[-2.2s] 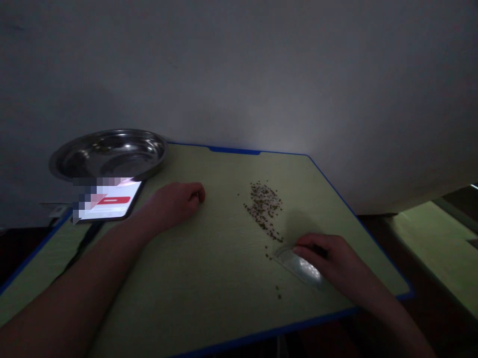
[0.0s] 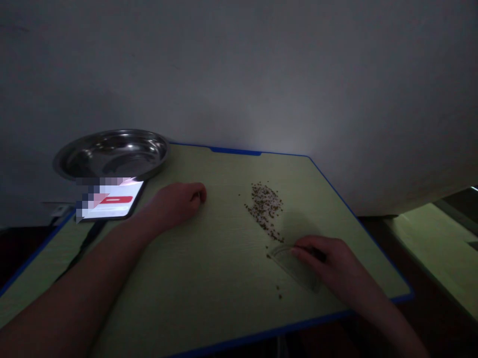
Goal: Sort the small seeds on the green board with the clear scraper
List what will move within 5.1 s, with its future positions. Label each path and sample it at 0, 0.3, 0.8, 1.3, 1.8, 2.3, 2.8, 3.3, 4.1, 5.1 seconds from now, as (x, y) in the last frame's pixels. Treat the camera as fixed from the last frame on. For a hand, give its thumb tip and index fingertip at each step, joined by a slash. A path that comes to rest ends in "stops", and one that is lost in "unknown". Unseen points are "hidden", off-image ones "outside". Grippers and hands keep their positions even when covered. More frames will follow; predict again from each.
clear plastic protractor scraper: (298, 266) (299, 271) (301, 268) (301, 263) (292, 254) (265, 256) (300, 275) (249, 286) (265, 293) (318, 272)
left hand: (197, 199)/(202, 202) (197, 198)/(202, 202) (197, 198)/(202, 202) (197, 198)/(202, 202) (196, 199)/(202, 202) (197, 199)/(202, 202) (198, 199)/(204, 203) (197, 200)/(203, 203) (196, 192)/(205, 192) (182, 183)/(185, 181)
right hand: (292, 250)/(291, 258) (293, 253)/(291, 262) (297, 250)/(296, 260) (298, 245)/(296, 254) (290, 237)/(290, 245) (261, 244)/(263, 250) (297, 259)/(299, 271) (249, 270)/(249, 277) (261, 279)/(263, 290) (326, 253)/(328, 271)

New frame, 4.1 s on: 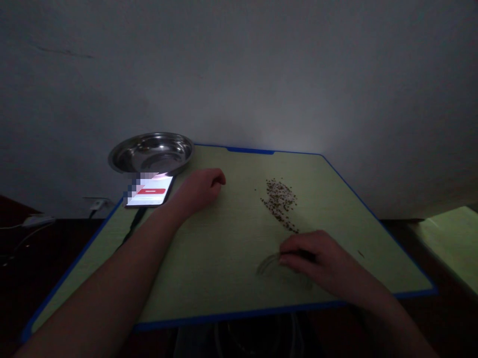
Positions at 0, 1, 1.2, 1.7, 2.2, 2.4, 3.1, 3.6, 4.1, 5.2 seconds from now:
clear plastic protractor scraper: (282, 271) (332, 257) (335, 260) (333, 262) (299, 210) (274, 187) (243, 182) (265, 199) (284, 223) (262, 235)
pile of small mixed seeds: (280, 201) (280, 201) (280, 201) (280, 201) (280, 201) (280, 201) (280, 201) (281, 201) (291, 205) (287, 212)
left hand: (217, 184)/(224, 185) (205, 176)/(207, 175) (204, 175)/(206, 174) (208, 177)/(214, 176) (248, 174)/(248, 172) (268, 185)/(267, 186) (239, 179)/(239, 184) (264, 193)/(266, 194) (281, 212)/(281, 216) (256, 224)/(257, 226)
right hand: (279, 258)/(280, 269) (340, 240)/(342, 257) (339, 242)/(340, 257) (339, 241)/(333, 251) (310, 202)/(298, 195) (281, 187)/(282, 182) (302, 170)/(299, 172) (300, 172)/(297, 173) (300, 173)/(297, 175) (299, 176)/(296, 177)

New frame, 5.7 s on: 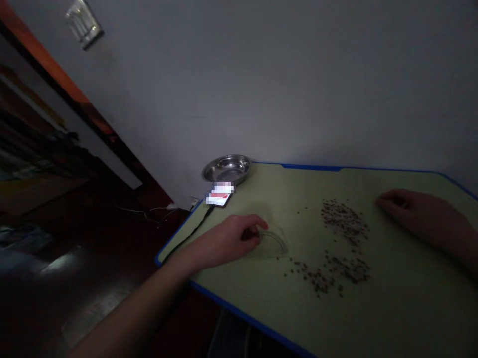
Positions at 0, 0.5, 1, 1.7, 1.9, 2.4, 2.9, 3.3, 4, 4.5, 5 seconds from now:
clear plastic protractor scraper: (266, 245) (264, 259) (287, 271) (309, 282) (306, 264) (292, 285) (303, 282) (303, 283) (313, 290) (319, 284) (319, 283)
left hand: (259, 240)/(267, 233) (261, 251)/(271, 246) (281, 260)/(289, 252) (308, 271)/(322, 272) (297, 255)/(309, 256) (288, 277)/(299, 281) (299, 269)/(313, 269) (298, 271)/(312, 272) (306, 278)/(320, 280) (311, 275)/(324, 277) (310, 273)/(325, 275)

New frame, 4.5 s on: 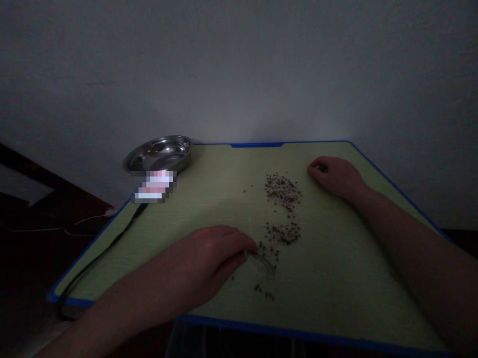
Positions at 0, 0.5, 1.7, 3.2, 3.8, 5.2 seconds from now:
clear plastic protractor scraper: (253, 265) (253, 264) (264, 293) (247, 225) (302, 245) (246, 185)
left hand: (245, 259)/(259, 256) (245, 256)/(260, 253) (256, 280)/(271, 283) (234, 220)/(240, 208) (222, 176)/(218, 183) (219, 177)/(218, 185)
right hand: (310, 169)/(309, 171) (310, 169)/(309, 171) (310, 171)/(310, 172) (252, 210)/(248, 204) (294, 248)/(290, 249) (247, 185)/(251, 189)

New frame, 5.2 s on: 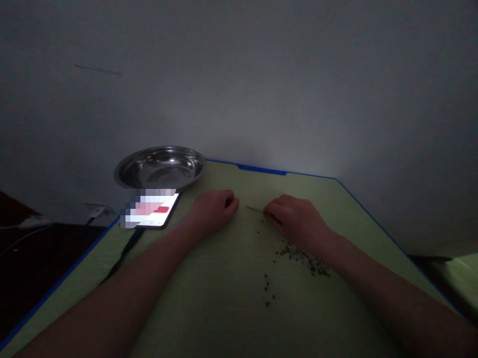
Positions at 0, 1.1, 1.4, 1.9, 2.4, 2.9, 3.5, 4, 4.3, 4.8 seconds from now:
clear plastic protractor scraper: (265, 214) (331, 287) (331, 285) (332, 289) (339, 292) (334, 295) (324, 292) (313, 286) (321, 295) (305, 292)
pile of small mixed seeds: (300, 254) (301, 247) (302, 247) (302, 248) (303, 248) (301, 246) (301, 244) (300, 244) (300, 245) (300, 240)
right hand: (268, 214)/(269, 218) (328, 283)/(311, 270) (331, 281)/(314, 270) (337, 282)/(319, 271) (344, 285)/(327, 275) (341, 286)/(325, 278) (330, 283)/(314, 275) (319, 279)/(303, 270) (325, 284)/(309, 274) (313, 281)/(297, 277)

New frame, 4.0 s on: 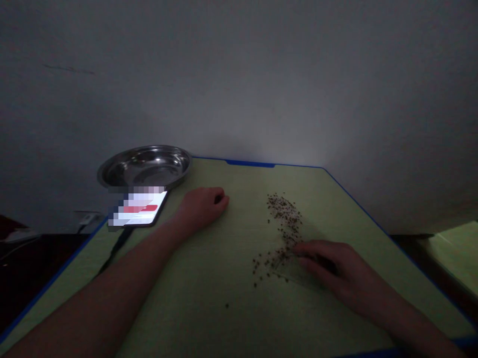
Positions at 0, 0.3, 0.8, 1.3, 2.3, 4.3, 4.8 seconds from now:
clear plastic protractor scraper: (297, 266) (305, 273) (289, 272) (282, 267) (214, 318) hidden outside
right hand: (302, 260)/(288, 253) (307, 263)/(294, 256) (296, 262)/(283, 260) (287, 258)/(277, 258) (239, 306)/(240, 317) unknown

